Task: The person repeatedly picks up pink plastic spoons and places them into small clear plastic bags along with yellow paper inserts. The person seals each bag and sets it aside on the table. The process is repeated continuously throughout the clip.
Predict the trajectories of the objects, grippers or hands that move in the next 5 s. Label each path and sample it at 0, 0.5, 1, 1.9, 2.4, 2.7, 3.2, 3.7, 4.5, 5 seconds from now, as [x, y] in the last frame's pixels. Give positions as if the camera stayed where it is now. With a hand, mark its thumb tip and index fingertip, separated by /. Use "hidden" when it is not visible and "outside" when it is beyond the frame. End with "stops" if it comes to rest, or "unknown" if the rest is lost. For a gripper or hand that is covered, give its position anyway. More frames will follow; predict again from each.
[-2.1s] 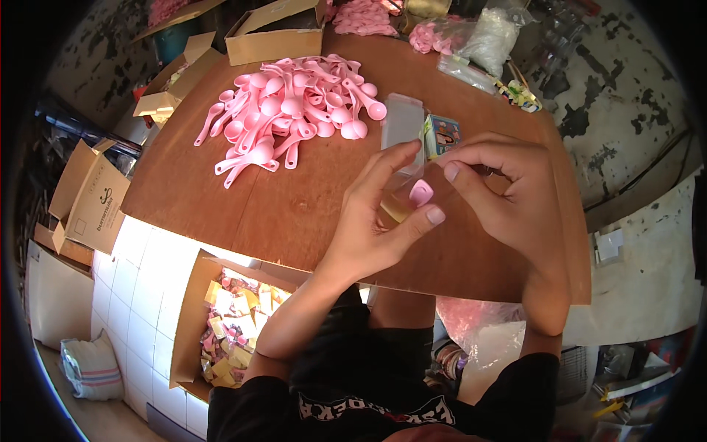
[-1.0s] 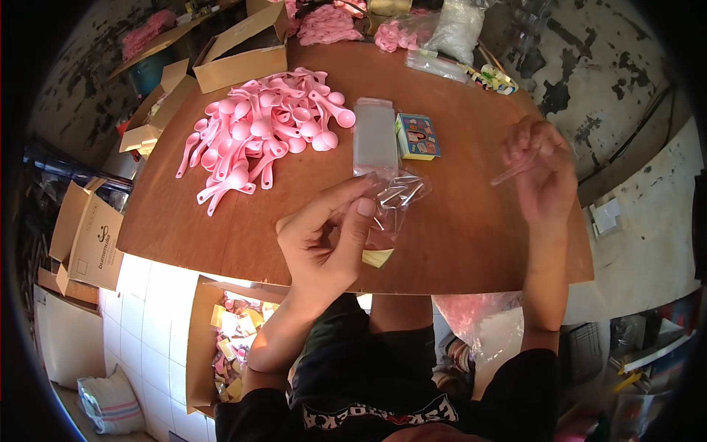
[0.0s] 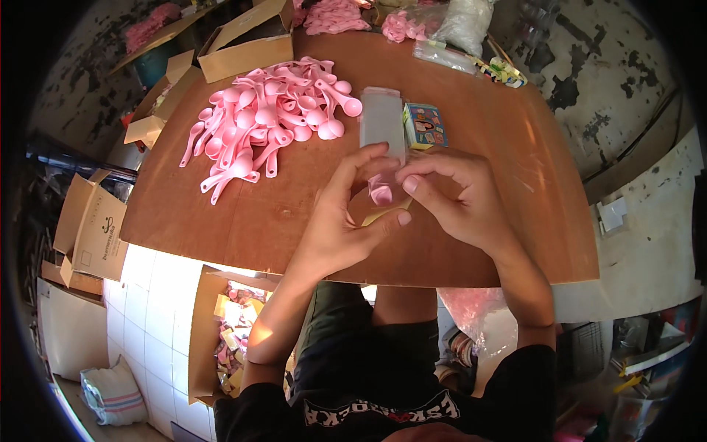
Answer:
clear bag packed with pink spoon and yellow card: [387, 197] [381, 210] [384, 212] [377, 222] [354, 247] [256, 317] hidden hidden hidden hidden
small clear plastic bag: [382, 120] [382, 120] [382, 120] [382, 120] [382, 120] [382, 120] [382, 120] [386, 129] [358, 146] [358, 151]
printed paper insert with yellow back: [425, 125] [425, 125] [425, 125] [425, 125] [425, 125] [425, 125] [425, 125] [425, 125] [433, 118] [384, 120]
left hand: [404, 210]/[380, 148] [380, 197]/[380, 168] [363, 185]/[373, 173] [344, 196]/[361, 191] [337, 257]/[331, 227] [264, 323]/[257, 298] [337, 325]/[353, 304] [375, 169]/[375, 160] [356, 142]/[358, 138] [359, 148]/[364, 144]
right hand: [411, 182]/[405, 175] [406, 186]/[398, 176] [411, 185]/[405, 174] [414, 200]/[402, 196] [388, 227]/[388, 205] [396, 193]/[390, 167] [392, 184]/[386, 162] [415, 163]/[417, 144] [463, 125]/[465, 118] [425, 100]/[427, 96]

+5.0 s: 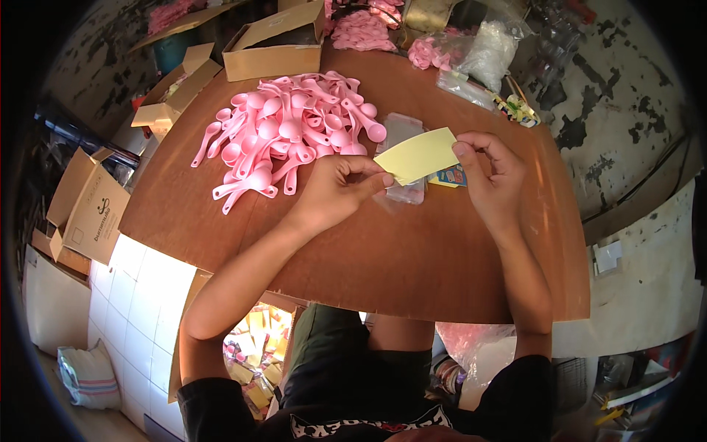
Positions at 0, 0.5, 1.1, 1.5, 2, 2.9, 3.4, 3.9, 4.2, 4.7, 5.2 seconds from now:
small clear plastic bag: [387, 183] [388, 188] [386, 196] [392, 206] [411, 208] [363, 229] [286, 235] [286, 236] [300, 230] [334, 211] [349, 224]
printed paper insert with yellow back: [416, 156] [420, 159] [402, 182] [393, 206] [410, 205] [353, 216] [257, 219] [257, 221] [271, 210] [310, 194] [333, 204]
pink plastic spoon: [367, 122] [367, 122] [367, 122] [367, 122] [367, 122] [367, 122] [367, 122] [356, 122] [370, 135] [422, 227] [398, 254]
left hand: [386, 179]/[390, 175] [386, 183]/[389, 178] [396, 189]/[398, 189] [409, 185]/[411, 173] [428, 184]/[432, 166] [312, 197]/[372, 191] [251, 200]/[261, 186] [255, 201]/[270, 189] [266, 187]/[281, 176] [283, 165]/[312, 160] [308, 174]/[334, 179]
right hand: [460, 143]/[461, 139] [460, 146]/[461, 142] [432, 165]/[434, 160] [424, 190]/[420, 179] [434, 203]/[428, 184] [385, 242]/[377, 229] [366, 260]/[352, 251] [354, 128]/[359, 122] [367, 125]/[371, 124] [442, 233]/[451, 199] [423, 284]/[429, 288]

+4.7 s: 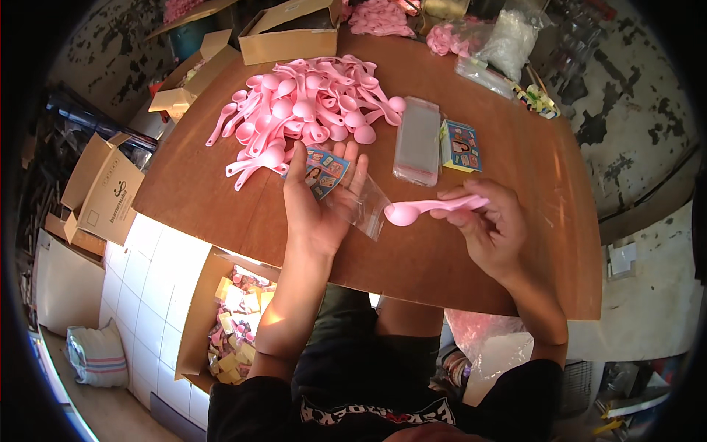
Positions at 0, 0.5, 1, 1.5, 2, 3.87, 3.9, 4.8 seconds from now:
small clear plastic bag: [345, 190] [358, 203] [400, 213] [422, 177] [411, 233] [391, 224] [395, 222] [439, 222]
printed paper insert with yellow back: [320, 172] [343, 182] [377, 202] [398, 185] [401, 261] [378, 257] [381, 256] [433, 241]
pink plastic spoon: [431, 207] [406, 234] [411, 211] [420, 174] [412, 232] [389, 236] [391, 235] [446, 220]
left hand: [295, 144]/[324, 139] [319, 152]/[345, 157] [342, 165]/[378, 174] [341, 191]/[310, 147] [410, 207]/[417, 187] [357, 202]/[360, 164] [359, 203]/[362, 165] [429, 201]/[428, 160]
right hand: [452, 214]/[462, 179] [430, 267]/[435, 270] [448, 237]/[448, 229] [468, 187]/[464, 168] [443, 202]/[437, 190] [583, 166]/[583, 166] [577, 171]/[578, 169] [494, 209]/[491, 186]

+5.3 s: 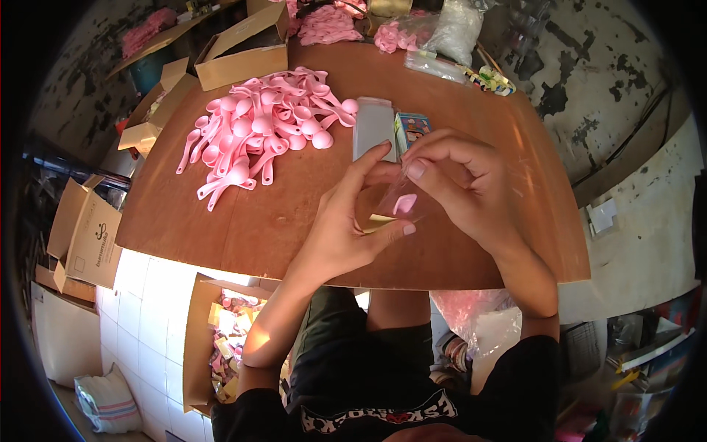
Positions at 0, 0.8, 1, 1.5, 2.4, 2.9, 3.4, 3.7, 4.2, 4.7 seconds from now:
small clear plastic bag: [398, 201] [383, 205] [380, 207] [374, 225] [367, 235] hidden hidden hidden hidden hidden
printed paper insert with yellow back: [383, 218] [381, 220] [379, 223] [372, 240] [366, 249] hidden hidden hidden hidden hidden
pink plastic spoon: [404, 204] [385, 192] [382, 193] [377, 200] [369, 214] hidden hidden hidden hidden hidden
left hand: [411, 224]/[386, 145] [369, 185]/[379, 171] [363, 182]/[373, 170] [350, 185]/[362, 173] [355, 234]/[348, 208] [283, 353]/[282, 329] [351, 177]/[336, 179] [353, 165]/[350, 155] [360, 167]/[360, 159] [362, 170]/[361, 148]
right hand: [410, 170]/[408, 167] [409, 184]/[403, 173] [405, 183]/[399, 174] [406, 188]/[400, 181] [388, 233]/[389, 198] [376, 188]/[378, 160] [384, 179]/[388, 155] [392, 167]/[388, 159] [385, 169]/[391, 164] [399, 160]/[399, 157]

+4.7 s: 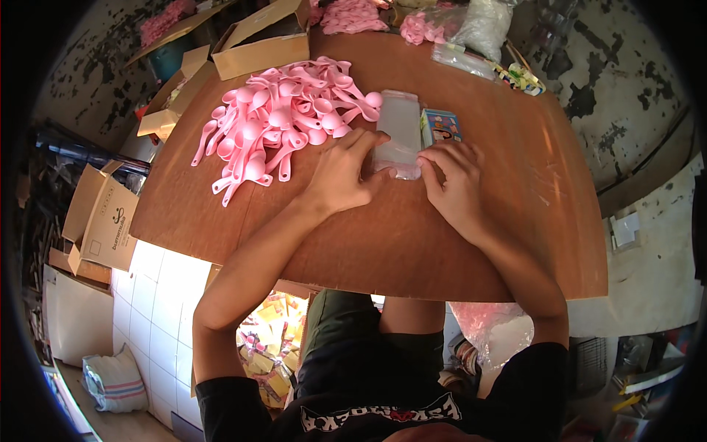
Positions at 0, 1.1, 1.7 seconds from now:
small clear plastic bag: [395, 135] [367, 147] [377, 152]
printed paper insert with yellow back: [442, 127] [455, 124] [410, 119]
left hand: [386, 169]/[385, 146] [361, 131]/[363, 121] [375, 145]/[369, 109]
right hand: [425, 161]/[426, 158] [484, 127]/[484, 123] [453, 101]/[452, 96]

